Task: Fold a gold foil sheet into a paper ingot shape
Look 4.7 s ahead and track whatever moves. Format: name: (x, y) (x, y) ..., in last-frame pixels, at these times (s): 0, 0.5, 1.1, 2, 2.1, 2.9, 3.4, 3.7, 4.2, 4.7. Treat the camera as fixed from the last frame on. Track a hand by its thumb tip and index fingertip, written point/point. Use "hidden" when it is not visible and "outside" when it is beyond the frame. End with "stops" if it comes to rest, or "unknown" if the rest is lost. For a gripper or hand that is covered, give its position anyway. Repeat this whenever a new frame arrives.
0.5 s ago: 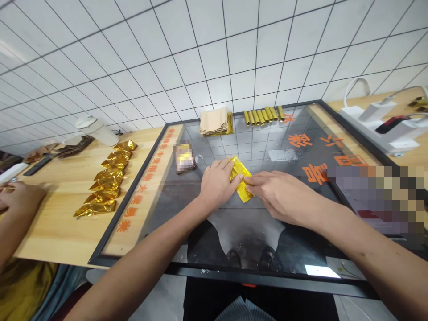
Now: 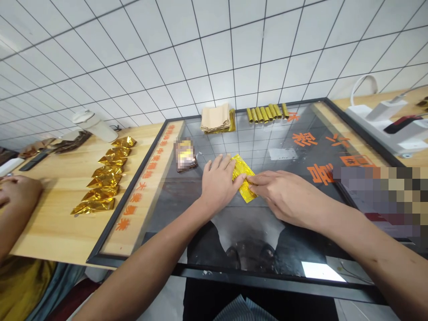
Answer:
left hand: (243, 174)/(237, 162) (239, 179)/(239, 169) (247, 189)/(234, 178) (251, 200)/(241, 173) (252, 201)/(241, 173) (251, 199)/(244, 172) (250, 199)/(243, 172) (248, 198)/(246, 176) stops

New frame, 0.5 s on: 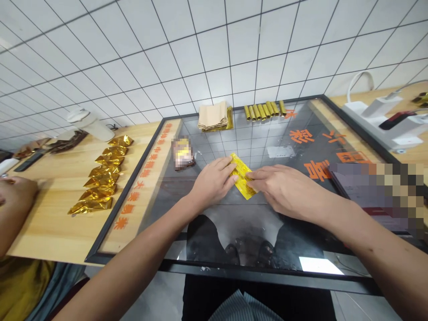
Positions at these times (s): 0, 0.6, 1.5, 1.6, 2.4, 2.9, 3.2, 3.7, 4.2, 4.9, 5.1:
left hand: (237, 177)/(237, 167) (245, 186)/(232, 176) (249, 197)/(239, 171) (249, 198)/(238, 171) (249, 196)/(241, 170) (247, 196)/(241, 170) (245, 195)/(243, 173) (245, 195)/(241, 172) (247, 196)/(241, 174) (246, 197)/(237, 169) (246, 198)/(232, 170)
right hand: (267, 184)/(253, 190) (247, 184)/(241, 167) (243, 190)/(241, 169) (243, 190)/(241, 169) (243, 190)/(242, 168) (242, 188)/(244, 166) (243, 187)/(246, 165) (243, 188)/(247, 165) (246, 178)/(254, 156) (236, 185)/(241, 164) (239, 184)/(243, 164)

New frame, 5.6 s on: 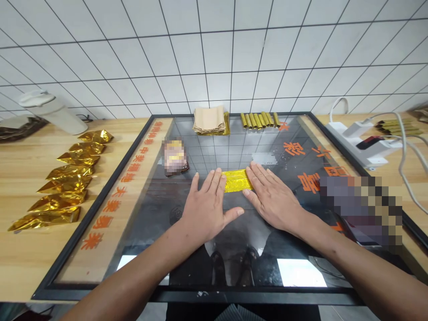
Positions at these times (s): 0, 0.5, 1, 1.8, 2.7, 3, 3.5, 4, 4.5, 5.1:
gold foil sheet: (236, 180) (237, 180) (244, 177) (245, 178) (245, 184) (244, 184) (245, 184) (244, 184) stops
left hand: (243, 208)/(226, 178) (235, 197)/(226, 178) (229, 190)/(229, 178) (236, 195)/(240, 188) (246, 204)/(245, 191) (247, 204)/(243, 191) (246, 205)/(247, 191) (245, 204)/(247, 191) (248, 212)/(246, 190) (251, 219)/(245, 191)
right hand: (243, 191)/(246, 170) (247, 190)/(249, 170) (257, 187)/(254, 163) (265, 172)/(257, 167) (264, 181)/(255, 172) (261, 185)/(252, 174) (266, 187)/(252, 192) (265, 195)/(249, 195) stops

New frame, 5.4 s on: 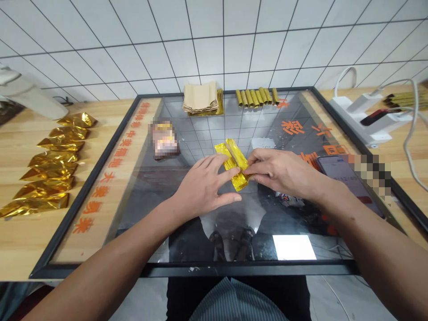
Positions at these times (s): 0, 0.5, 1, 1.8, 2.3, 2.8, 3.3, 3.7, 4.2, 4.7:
left hand: (243, 200)/(239, 172) (237, 188)/(235, 176) (233, 181)/(235, 177) (234, 183)/(235, 182) (235, 183)/(235, 183) (236, 184)/(236, 184) (240, 194)/(238, 188) (243, 200)/(242, 187) stops
right hand: (254, 175)/(244, 176) (251, 173)/(241, 174) (250, 176)/(241, 174) (251, 180)/(241, 182) (249, 181)/(241, 181) (252, 182)/(241, 182) (267, 178)/(243, 186) (266, 178)/(246, 187) (259, 172)/(238, 172) (255, 169)/(235, 163)

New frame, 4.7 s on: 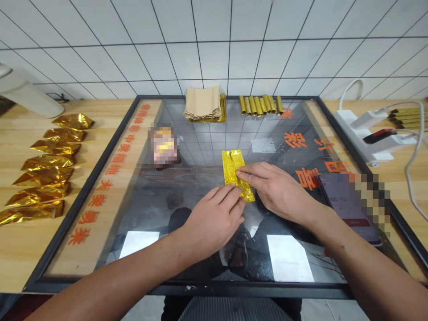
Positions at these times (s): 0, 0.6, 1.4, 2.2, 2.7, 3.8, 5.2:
gold foil sheet: (236, 175) (236, 175) (246, 186) (234, 178) (235, 181) (233, 180) (235, 186)
left hand: (244, 217)/(244, 200) (243, 216)/(245, 203) (237, 201)/(241, 191) (217, 183)/(233, 182) (225, 196)/(236, 191) (242, 229)/(241, 203) (231, 184)/(239, 166)
right hand: (256, 185)/(236, 177) (254, 181)/(233, 172) (246, 173)/(245, 155) (261, 177)/(244, 181) (254, 182)/(237, 183) (244, 188)/(229, 178) (232, 180)/(224, 162)

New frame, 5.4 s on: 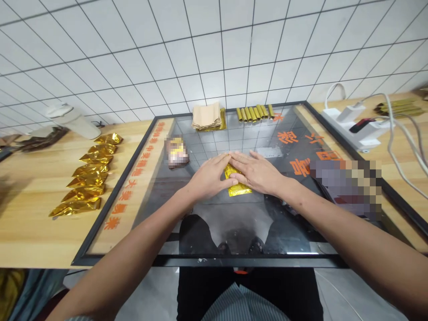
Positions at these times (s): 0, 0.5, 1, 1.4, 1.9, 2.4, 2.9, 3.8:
left hand: (236, 179)/(236, 158) (238, 190)/(232, 156) (241, 196)/(241, 179) (241, 197)/(240, 180) (240, 197)/(239, 181) (240, 197)/(239, 183) (241, 197)/(237, 184) (235, 188)/(240, 183)
right hand: (232, 176)/(225, 160) (232, 186)/(226, 160) (230, 188)/(229, 156) (236, 180)/(235, 149) (239, 170)/(239, 143) (240, 161)/(241, 143) (237, 150)/(245, 133) (235, 164)/(230, 160)

